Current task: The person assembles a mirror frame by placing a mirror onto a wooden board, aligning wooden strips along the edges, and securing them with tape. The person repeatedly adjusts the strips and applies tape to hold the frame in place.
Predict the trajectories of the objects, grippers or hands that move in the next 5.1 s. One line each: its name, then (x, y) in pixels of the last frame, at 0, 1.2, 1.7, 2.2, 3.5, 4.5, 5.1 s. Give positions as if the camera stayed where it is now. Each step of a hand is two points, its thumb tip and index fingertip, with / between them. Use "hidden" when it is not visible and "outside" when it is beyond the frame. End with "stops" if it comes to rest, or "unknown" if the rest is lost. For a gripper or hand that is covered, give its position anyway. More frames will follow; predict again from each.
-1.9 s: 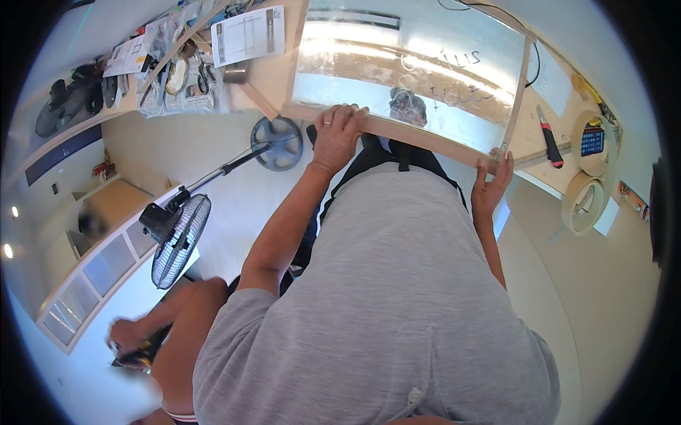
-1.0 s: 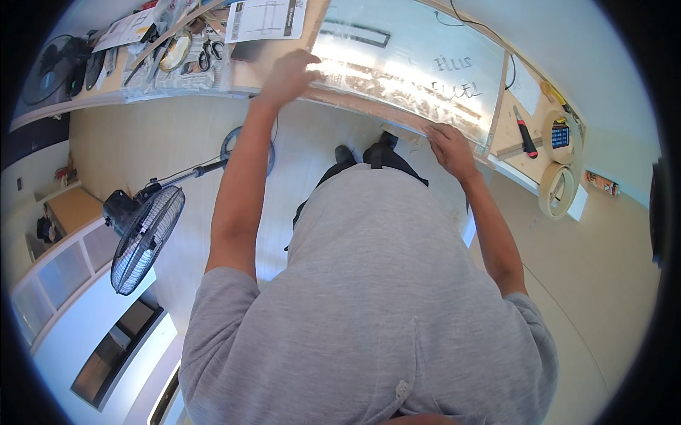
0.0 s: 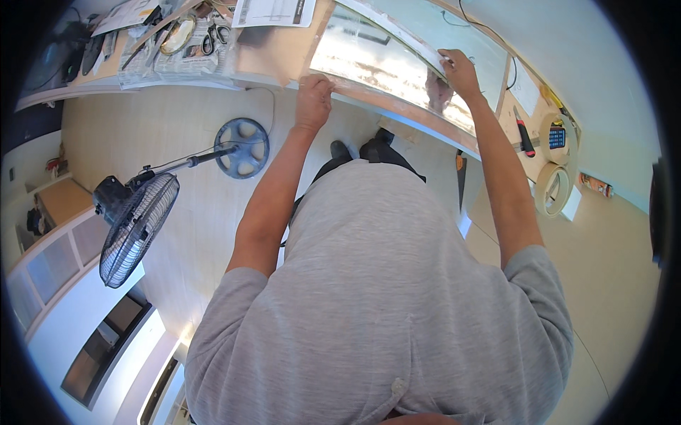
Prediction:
long wooden strip with white back: (402, 37) (415, 47) stops
clear plastic film strip: hidden (331, 79) (333, 84) (337, 96) (357, 89) (537, 218) (531, 180)
left hand: (329, 89)/(332, 85) (322, 77)/(328, 82) (322, 79)/(325, 83) (332, 96)/(333, 103) (335, 44)/(325, 29) (325, 44)/(318, 28) (341, 90)/(344, 74)
right hand: (442, 60)/(440, 49) (332, 77)/(333, 77) (346, 77)/(337, 55) (349, 77)/(339, 59) (358, 96)/(365, 95) (568, 281)/(571, 280) (529, 182)/(530, 189)

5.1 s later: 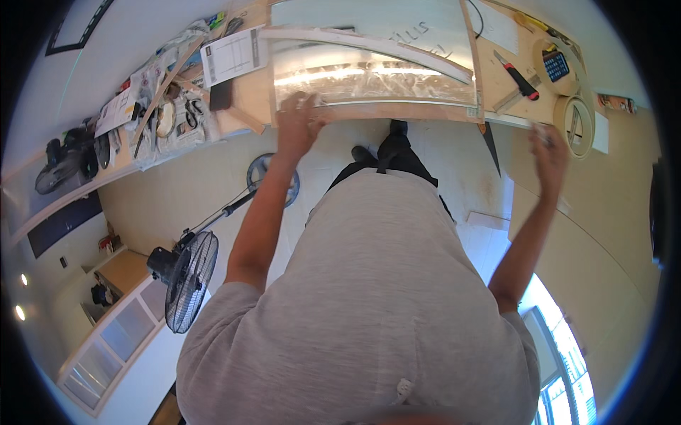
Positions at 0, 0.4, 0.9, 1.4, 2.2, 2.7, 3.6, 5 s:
clear plastic film strip: (537, 130) (398, 94) (392, 93) (394, 92) (291, 105) (291, 103) hidden (469, 107)
left hand: (314, 114)/(309, 100) (262, 118)/(261, 115) (322, 113)/(313, 118) (241, 84)/(237, 87) (291, 113)/(289, 117) (261, 116)/(257, 116) (292, 117)/(288, 119) (299, 110)/(282, 114)
right hand: (535, 132)/(540, 140) (393, 101)/(408, 95) (391, 103)/(403, 95) (392, 103)/(405, 95) (306, 108)/(278, 104) (307, 105)/(282, 101) unknown

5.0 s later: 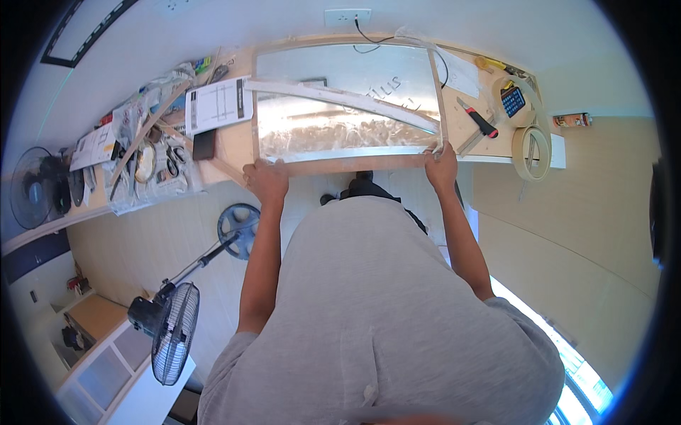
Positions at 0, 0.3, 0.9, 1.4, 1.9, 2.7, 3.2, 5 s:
clear plastic film strip: (435, 152) (413, 149) (357, 146) (303, 145) (293, 156) (305, 148) (305, 146) (295, 147)
left hand: (280, 163)/(263, 166) (272, 164)/(259, 163) (266, 165)/(262, 162) (276, 167)/(269, 169) (276, 167)/(273, 167) (283, 165)/(279, 166) (279, 167)/(277, 165) (304, 174)/(293, 164)
right hand: (430, 151)/(444, 141) (435, 147)/(445, 145) (441, 151)/(444, 149) (313, 147)/(304, 137) (270, 155)/(266, 154) (265, 156)/(262, 153) (271, 152)/(261, 149) (270, 145)/(261, 141)

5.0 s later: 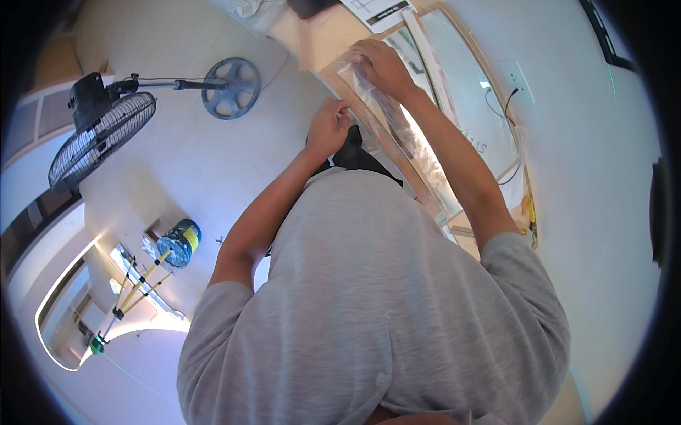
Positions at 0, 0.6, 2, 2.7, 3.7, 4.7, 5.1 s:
long wooden strip with white back: (444, 96) (444, 96) (407, 167) (393, 162) (384, 148) (380, 146) (376, 142)
clear plastic film strip: (372, 90) (388, 157) hidden hidden hidden hidden hidden
left hand: (352, 114)/(354, 98) (278, 131)/(286, 121) (379, 119)/(390, 118) (346, 123)/(364, 105) (315, 70)/(315, 49) (316, 66)/(308, 47) (306, 57)/(305, 41)
right hand: (358, 65)/(356, 53) (382, 170)/(388, 153) (435, 226)/(444, 223) (421, 215)/(438, 217) stops

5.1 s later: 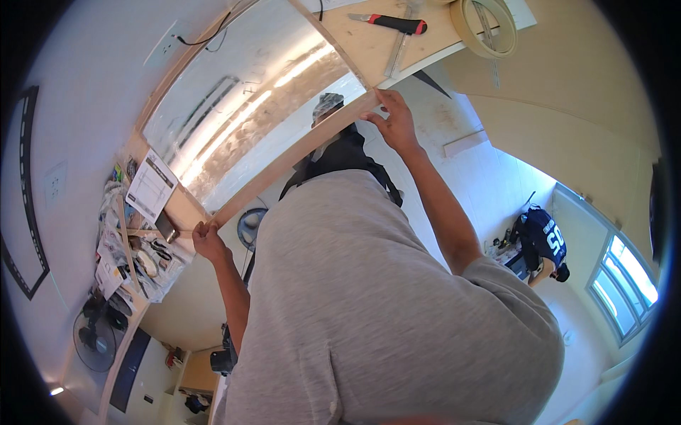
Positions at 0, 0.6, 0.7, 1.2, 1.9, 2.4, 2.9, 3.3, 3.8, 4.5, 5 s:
wood-framed mirror: (247, 104) (247, 104) (247, 104) (245, 101) (240, 108) (247, 107) (243, 109) (254, 106) (261, 104) (265, 103) (266, 102)
long wooden strip with white back: (287, 159) (282, 165) (284, 162) (289, 159) (293, 165) (301, 169) (296, 168) (284, 169) (291, 169) stops
left hand: (213, 223)/(202, 221) (232, 221)/(214, 217) (232, 219)/(215, 215) (232, 217)/(219, 211) (234, 225)/(216, 215) (232, 231)/(206, 220) (231, 231)/(206, 217) (153, 143)/(143, 134) (149, 125)/(146, 116) (166, 101)/(162, 90) (188, 72)/(186, 66)
right hand: (363, 117)/(375, 90) (376, 108)/(386, 85) (378, 105)/(387, 84) (384, 104)/(392, 82) (332, 61)/(332, 39) (261, 15)/outside (251, 5)/outside outside outside outside outside

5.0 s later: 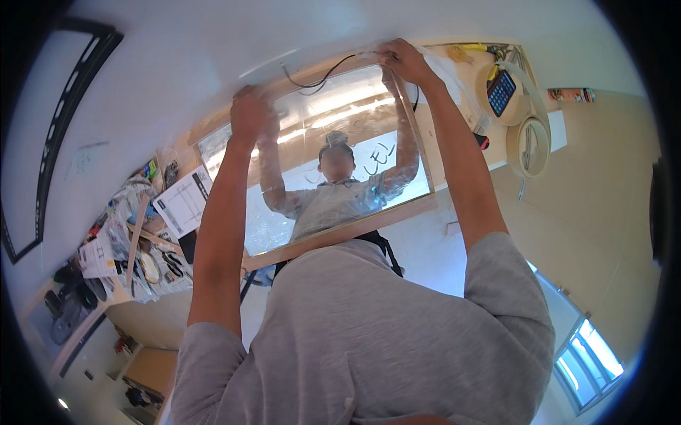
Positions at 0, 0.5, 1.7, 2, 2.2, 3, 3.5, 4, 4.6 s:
long wooden strip with white back: (340, 232) (344, 232) (354, 224) (355, 222) (357, 224) (384, 222) stops
left hand: (265, 100)/(264, 91) (260, 101)/(262, 91) (256, 93)/(255, 84) (257, 92)/(257, 85) (256, 94)/(255, 86) (241, 98)/(237, 90) (239, 98)/(235, 92) (242, 99)/(239, 90) (244, 99)/(242, 90)
right hand: (384, 57)/(380, 50) (408, 83)/(408, 74) (424, 199)/(431, 192) (425, 200)/(432, 192) (425, 198)/(434, 188) (411, 196)/(420, 188) stops

